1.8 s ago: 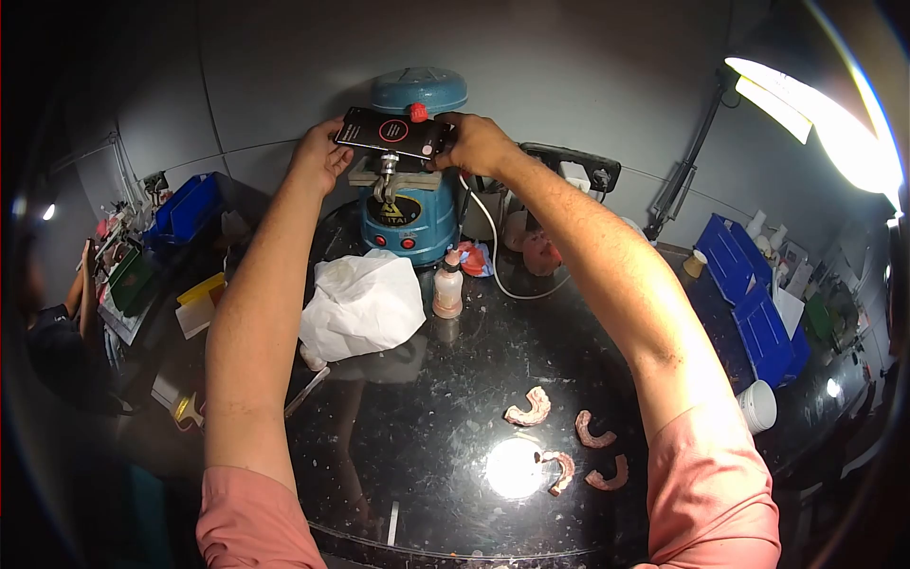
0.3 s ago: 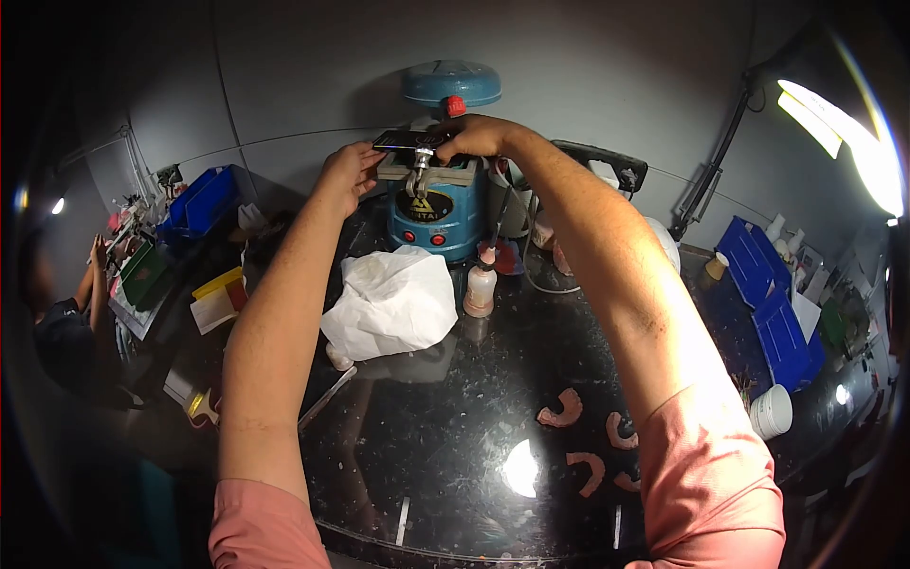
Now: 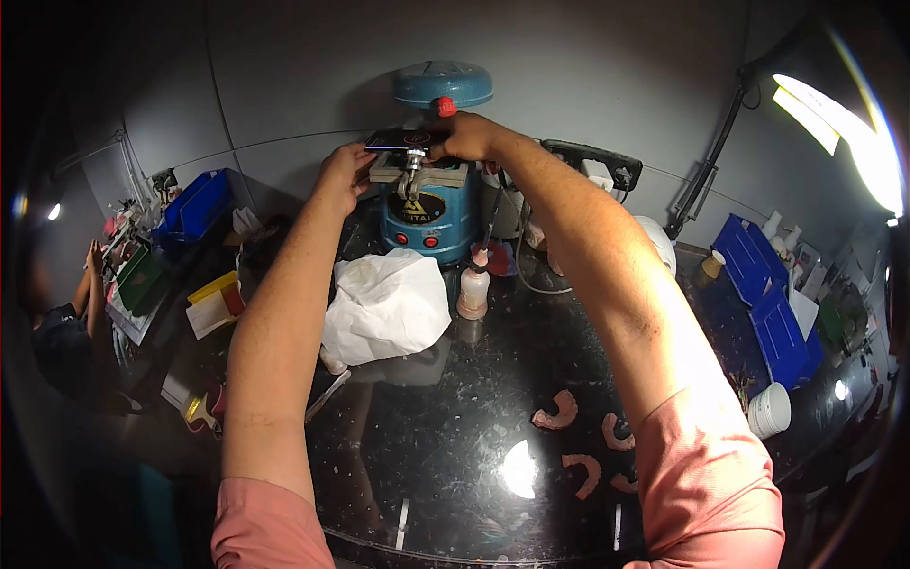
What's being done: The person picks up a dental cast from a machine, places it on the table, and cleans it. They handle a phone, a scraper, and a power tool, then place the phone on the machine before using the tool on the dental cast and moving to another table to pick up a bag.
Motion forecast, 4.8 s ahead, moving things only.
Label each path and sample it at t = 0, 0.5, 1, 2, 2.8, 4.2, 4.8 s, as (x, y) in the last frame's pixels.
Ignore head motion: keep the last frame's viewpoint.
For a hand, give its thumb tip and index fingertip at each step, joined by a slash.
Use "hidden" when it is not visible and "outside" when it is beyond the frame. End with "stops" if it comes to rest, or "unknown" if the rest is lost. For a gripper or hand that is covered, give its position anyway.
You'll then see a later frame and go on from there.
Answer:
white charging cable: (518, 259) (518, 259) (518, 259) (534, 103) (568, 188) (525, 257) (514, 236)
left hand: (359, 145)/(370, 145) (352, 132)/(363, 146) (303, 145)/(311, 152) (549, 416)/(556, 371) (529, 439)/(544, 411) (501, 403)/(504, 385) (489, 396)/(490, 404)
right hand: (427, 165)/(426, 134) (427, 146)/(436, 125) (530, 140)/(553, 114) (622, 117)/(623, 121) (624, 196)/(621, 196) (591, 158)/(593, 171) (710, 268)/(705, 283)

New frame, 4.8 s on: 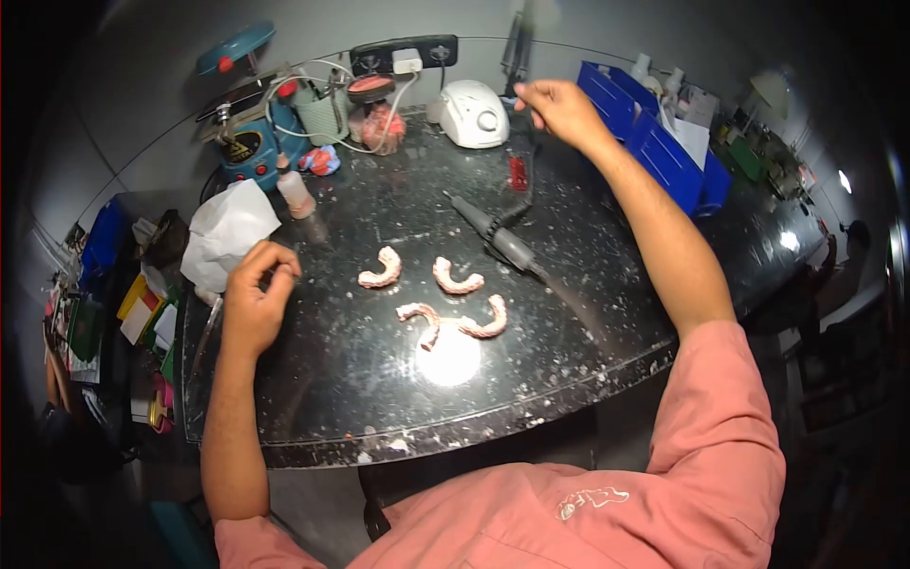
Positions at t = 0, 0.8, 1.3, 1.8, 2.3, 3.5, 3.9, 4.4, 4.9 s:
grey rotary handpiece: (493, 233) (493, 233) (493, 233) (523, 216) (547, 239) (583, 249) (555, 236) (565, 241) (563, 244)
small pink-tipped bur: hidden hidden hidden hidden hidden hidden (561, 124) (599, 164) (590, 178)
left hand: (288, 264)/(293, 272) (365, 230)/(357, 232) (375, 228)/(371, 228) (570, 226)/(526, 195) (599, 281)/(568, 310) (601, 279)/(585, 296) (574, 264)/(561, 269) stops
right hand: (514, 94)/(519, 112) (551, 171)/(550, 165) (507, 185)/(508, 174) (529, 209)/(524, 200) (579, 251)/(536, 249) (500, 176)/(505, 172) (559, 125)/(544, 105) (592, 154)/(575, 134) (588, 162)/(573, 145)

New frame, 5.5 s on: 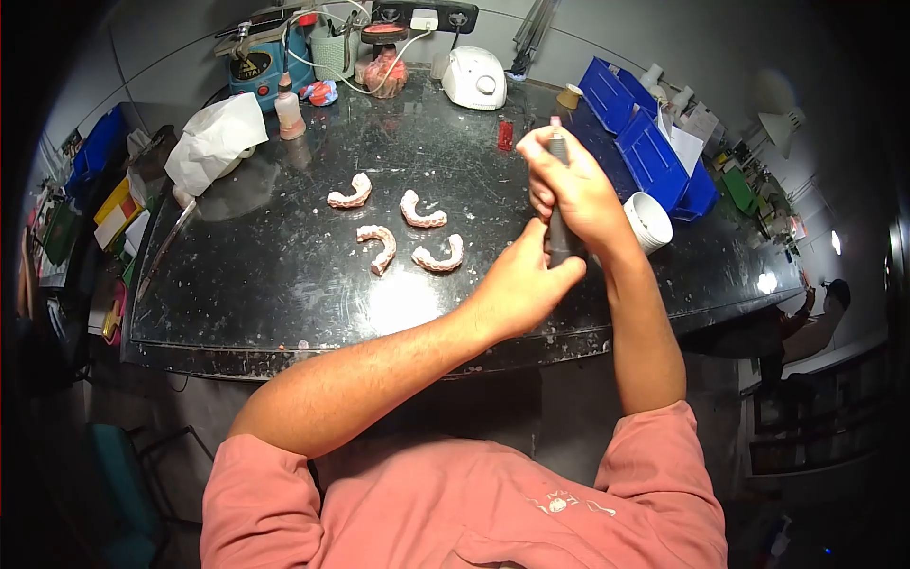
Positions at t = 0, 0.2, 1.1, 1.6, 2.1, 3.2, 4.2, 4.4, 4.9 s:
grey rotary handpiece: (559, 199) (520, 181) (528, 169) stops
small pink-tipped bur: (555, 124) (502, 163) (555, 157) stops
pink horseshoe dental cast: (418, 215) (418, 215) (431, 177) (419, 185) (445, 217) (437, 212) (432, 180) (431, 182) (442, 193)
left hand: (577, 264)/(563, 248) (551, 263)/(537, 260) (369, 202)/(361, 167) (391, 165)/(438, 175) (398, 179)/(459, 202) (412, 191)/(455, 215) (424, 184)/(430, 162) (406, 180)/(430, 172) (429, 197)/(429, 166)
right hand: (524, 153)/(517, 153) (506, 179)/(524, 165) (444, 201)/(443, 187) (442, 213)/(436, 160) (440, 216)/(436, 187) (444, 212)/(448, 193) (468, 199)/(472, 169) (466, 203)/(470, 175) (471, 197)/(470, 171)

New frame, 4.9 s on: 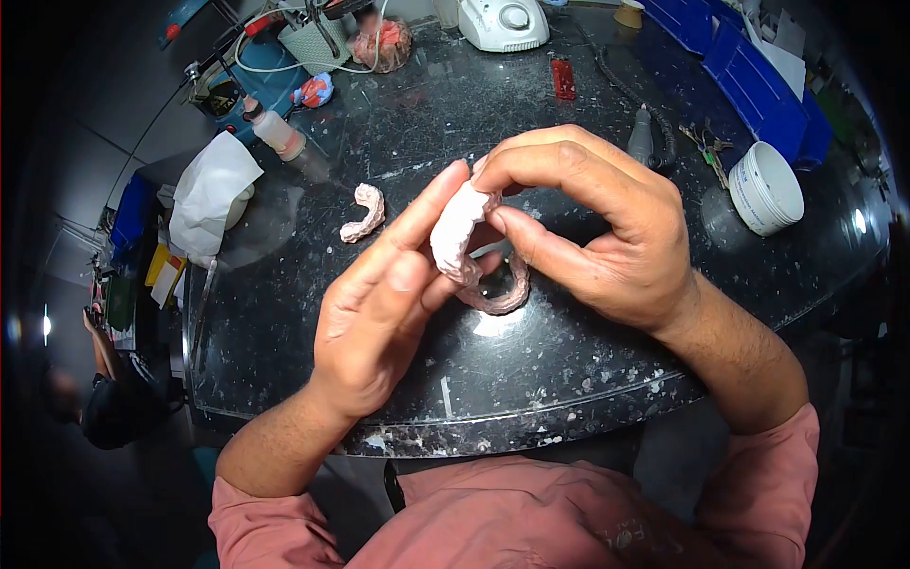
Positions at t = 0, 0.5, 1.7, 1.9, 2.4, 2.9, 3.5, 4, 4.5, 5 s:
pink horseshoe dental cast: (458, 228) (467, 237) (437, 230) (433, 225) (425, 219) (447, 227) (451, 260) (469, 257) (462, 259) (450, 257)
left hand: (424, 259)/(438, 173) (467, 297)/(431, 186) (448, 283)/(391, 177) (440, 274)/(388, 168) (415, 248)/(391, 173) (440, 272)/(443, 181) (388, 219)/(510, 234) (409, 226)/(516, 246) (399, 222)/(504, 245) (409, 219)/(503, 243)
right hand: (513, 219)/(494, 183) (505, 234)/(486, 185) (561, 208)/(548, 218) (527, 199)/(519, 195) (483, 270)/(466, 221) (475, 284)/(470, 245) (479, 251)/(453, 215) (499, 231)/(477, 201) (483, 254)/(458, 224) (477, 263)/(458, 225)

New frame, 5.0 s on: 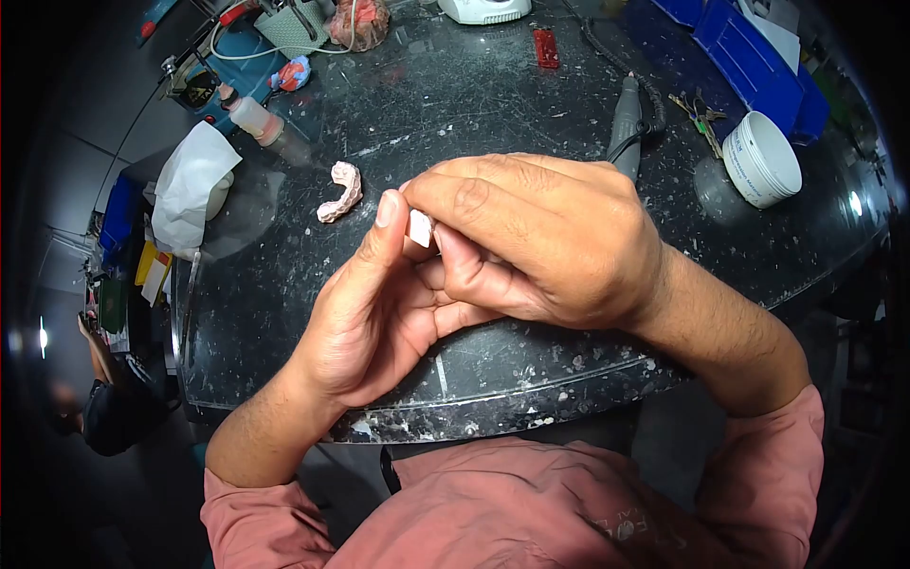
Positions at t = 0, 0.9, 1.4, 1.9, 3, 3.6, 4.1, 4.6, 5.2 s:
pink horseshoe dental cast: (421, 228) (417, 218) (476, 241) (447, 205) (391, 207) (349, 205) (311, 200) (392, 318) (827, 361)
clear plastic dental retainer: hidden hidden (471, 211) (463, 140) (499, 163) (511, 160) hidden hidden hidden
left hand: (377, 190)/(480, 212) (379, 193)/(470, 203) (396, 213)/(488, 224) (378, 208)/(473, 185) (323, 205)/(428, 161) (276, 213)/(380, 172) (276, 203)/(334, 165) (389, 333)/(367, 309) (822, 355)/(839, 334)
right hand: (450, 233)/(426, 191) (432, 237)/(433, 176) (526, 94)/(504, 80) (486, 153)/(465, 117) (521, 154)/(501, 129) (539, 156)/(516, 135) (520, 182)/(517, 172) (677, 274)/(688, 213) (802, 523)/(802, 522)

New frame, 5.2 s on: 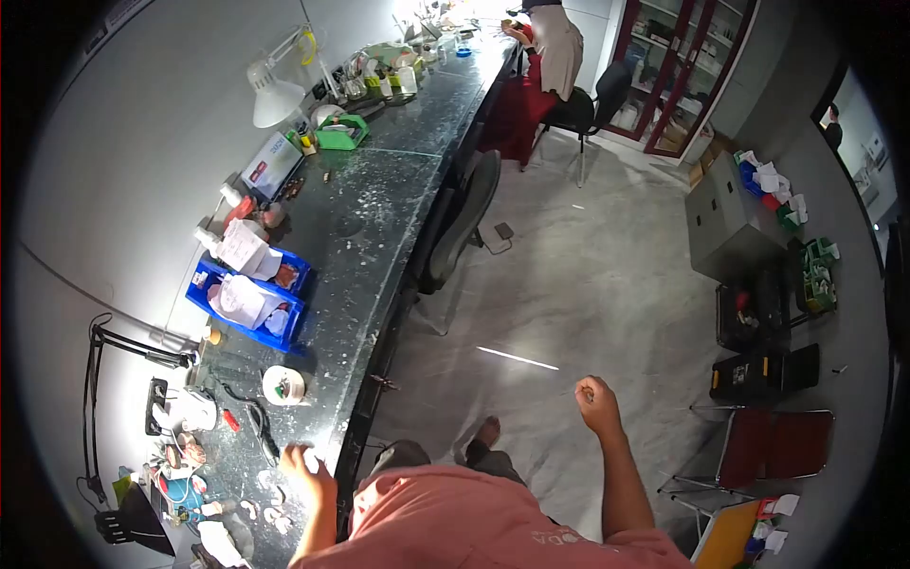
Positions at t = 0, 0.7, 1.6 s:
left hand: (313, 458)/(306, 451) (435, 365)/(434, 369) (479, 263)/(482, 270)
right hand: (576, 393)/(578, 390) (617, 347)/(608, 353) (601, 181)/(601, 184)

